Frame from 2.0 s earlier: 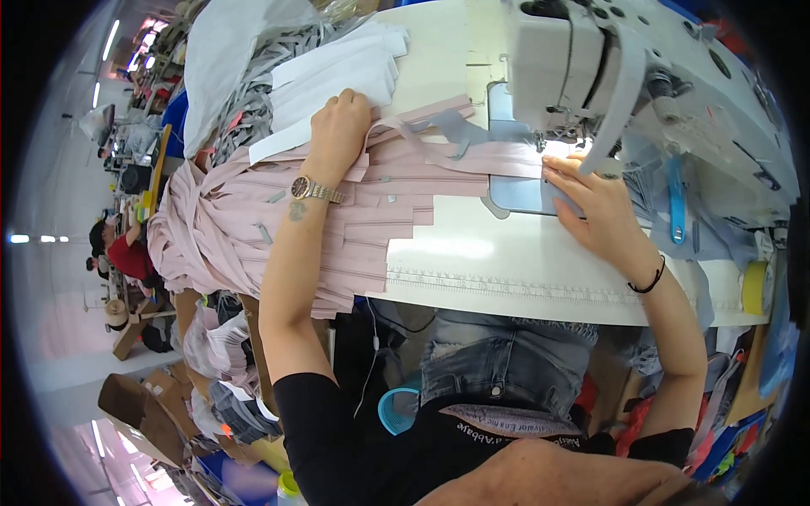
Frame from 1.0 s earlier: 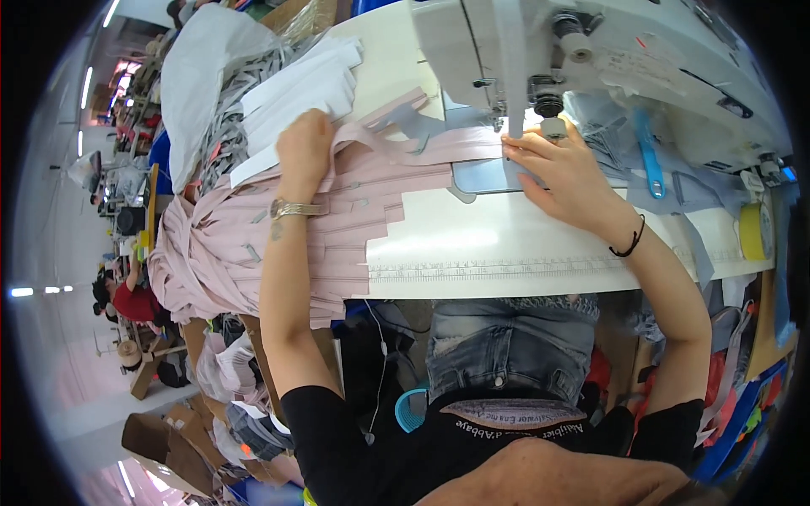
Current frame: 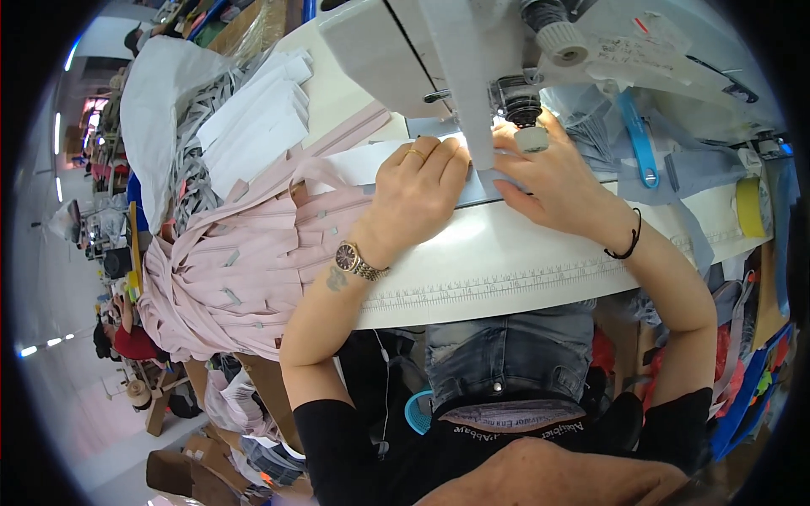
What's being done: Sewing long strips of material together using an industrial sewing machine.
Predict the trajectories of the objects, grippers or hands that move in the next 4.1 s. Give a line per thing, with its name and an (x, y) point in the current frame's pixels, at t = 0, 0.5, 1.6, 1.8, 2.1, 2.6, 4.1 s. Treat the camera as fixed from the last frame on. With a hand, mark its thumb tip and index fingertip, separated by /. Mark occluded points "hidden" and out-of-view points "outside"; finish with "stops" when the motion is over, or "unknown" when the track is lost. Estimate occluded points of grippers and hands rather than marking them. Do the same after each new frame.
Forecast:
pink zipper strip: (314, 168) (315, 170) (310, 167) (309, 170) (309, 169) (311, 167) (333, 176)
left hand: (455, 171)/(461, 153) (457, 165)/(469, 151) (445, 170)/(461, 150) (449, 178)/(459, 163) (448, 174)/(458, 160) (447, 157)/(460, 141) (380, 190)/(355, 187)
right hand: (504, 184)/(487, 158) (502, 183)/(487, 159) (510, 174)/(485, 153) (513, 177)/(487, 156) (509, 178)/(487, 155) (509, 175)/(487, 145) (328, 310)/(316, 284)

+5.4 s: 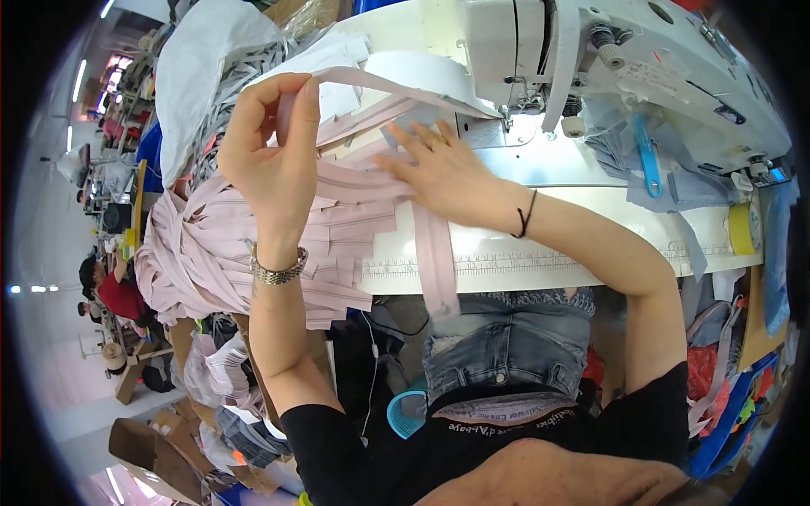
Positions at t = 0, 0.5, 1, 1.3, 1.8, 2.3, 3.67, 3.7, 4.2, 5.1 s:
pink zipper strip: (310, 95) (361, 176) (353, 184) (381, 153) (339, 179) (348, 141) (342, 141) (343, 141) (345, 143) (364, 142)
blue-grey fabric piece: (408, 129) (480, 211) (473, 146) (474, 149) (477, 141) (490, 180) (500, 176) (501, 177) (508, 178) hidden
left hand: (311, 87)/(304, 80) (477, 177)/(491, 166) (473, 192)/(471, 177) (329, 155)/(327, 149) (490, 195)/(489, 178) (481, 145)/(476, 138) (480, 165)/(490, 141) (480, 165)/(490, 141) (482, 168)/(494, 144) (324, 81)/(325, 75)
right hand: (414, 194)/(381, 162) (513, 274)/(466, 258) (510, 189)/(491, 166) (512, 216)/(494, 182) (518, 214)/(504, 176) (511, 217)/(497, 172) (516, 187)/(504, 164) (516, 188)/(504, 164) (532, 180)/(520, 163) (554, 166)/(535, 149)

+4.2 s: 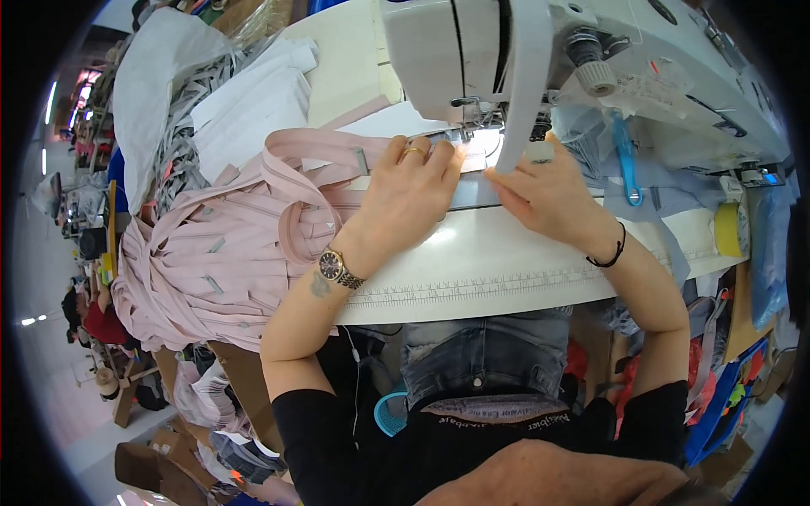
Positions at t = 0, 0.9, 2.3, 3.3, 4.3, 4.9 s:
pink zipper strip: (291, 167) (316, 157) (290, 169) (285, 167) stops
narrow grey ribbon: hidden hidden (509, 267) (513, 232) (460, 180) (483, 182)
left hand: (441, 179)/(454, 152) (266, 98)/(268, 90) (475, 219)/(471, 212) (457, 242)/(441, 220) (395, 193)/(386, 193) (465, 175)/(462, 167)
right hand: (498, 188)/(483, 171) (523, 171)/(501, 153) (495, 185)/(482, 166) (490, 170)/(475, 153) (490, 173)/(476, 161) (490, 176)/(481, 163)

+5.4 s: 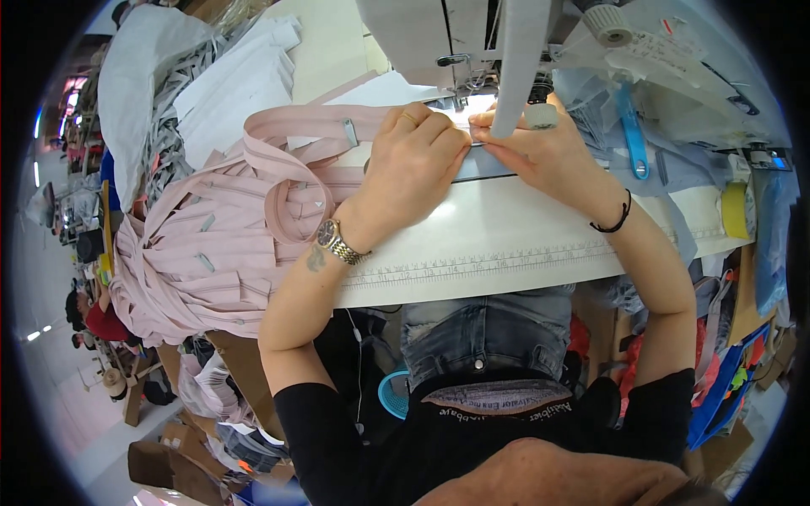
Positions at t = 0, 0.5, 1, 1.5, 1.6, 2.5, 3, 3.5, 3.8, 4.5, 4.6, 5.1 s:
pink zipper strip: (268, 149) (265, 150) (273, 147) (280, 143) (270, 146) (299, 154) (261, 168) stops
white fabric strip: (382, 91) (382, 91) (382, 91) (382, 91) (382, 91) (358, 89) (384, 82) (394, 81) (398, 84) (393, 83) (393, 84) (394, 91)
narrow grey ribbon: (478, 152) (458, 137) (479, 136) (458, 118) (426, 122) (396, 123) (459, 122) (367, 140) (364, 137) hidden hidden hidden
left hand: (464, 149)/(460, 145) (423, 134)/(427, 120) (447, 144)/(456, 124) (430, 129)/(422, 109) (393, 118)/(376, 103) (294, 115)/(292, 101) (440, 141)/(439, 128) (452, 145)/(462, 119) (452, 146)/(459, 128) (445, 139)/(456, 118) (443, 140)/(457, 118) (444, 142)/(456, 128)

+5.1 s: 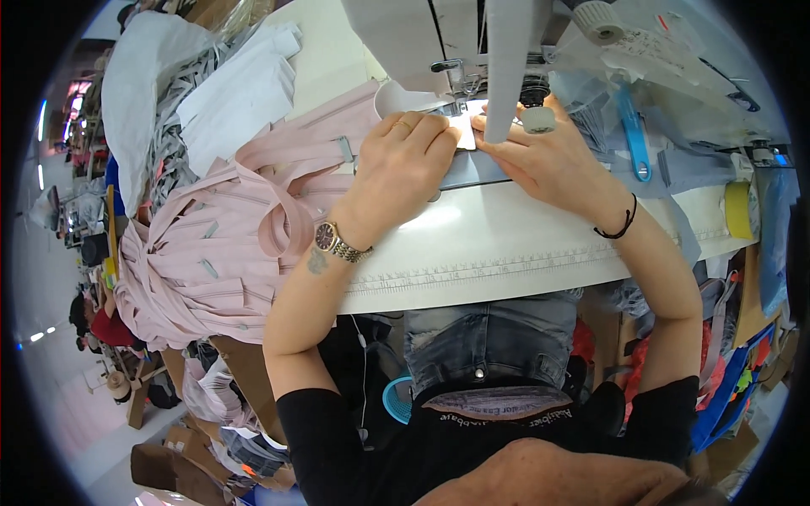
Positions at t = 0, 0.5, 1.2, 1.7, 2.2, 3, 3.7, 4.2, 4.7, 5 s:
left hand: (444, 148)/(456, 134) (431, 132)/(446, 111) (435, 142)/(447, 122) (431, 145)/(446, 123) (440, 141)/(448, 124) (443, 146)/(456, 125) (442, 144)/(455, 128) (449, 133)/(450, 123) (439, 143)/(446, 128) (438, 136)/(448, 123)
right hand: (498, 154)/(479, 136) (496, 149)/(474, 138) (493, 152)/(470, 137) (493, 151)/(470, 140) (491, 152)/(472, 139) (496, 149)/(474, 136) (496, 148)/(477, 135) (495, 144)/(474, 124) (495, 146)/(478, 122) (489, 141)/(471, 116)

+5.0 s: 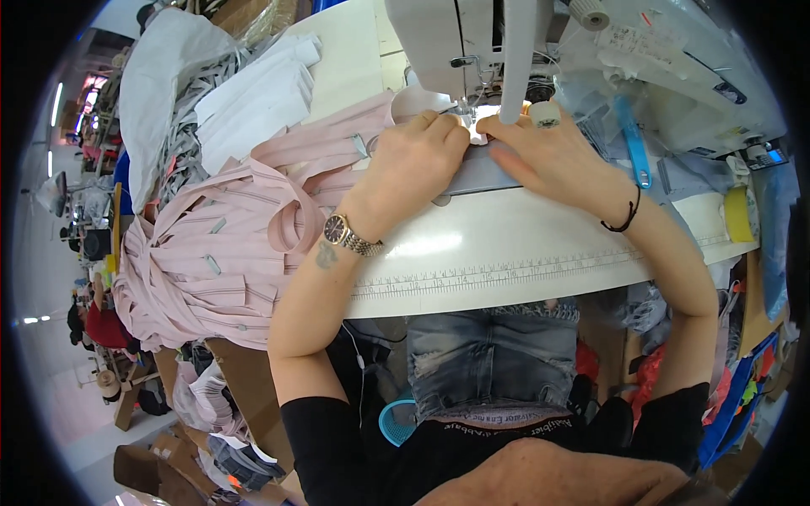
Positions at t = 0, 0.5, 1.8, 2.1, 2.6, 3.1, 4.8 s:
pink zipper strip: (273, 173) (275, 171) (290, 176) (284, 174) (280, 174) (278, 174) (273, 171)
white fabric strip: (408, 102) (406, 103) hidden hidden (410, 111) (403, 106) (405, 81)
left hand: (451, 147)/(460, 134) (455, 141)/(459, 125) (444, 143)/(455, 132) (447, 154)/(456, 139) (451, 160)/(467, 137) (451, 151)/(466, 135) (436, 130)/(439, 120)
right hand: (499, 154)/(483, 128) (485, 133)/(485, 127) (500, 154)/(492, 148) (501, 153)/(495, 148) (506, 148)/(490, 140) (496, 154)/(485, 141) (504, 153)/(483, 136)

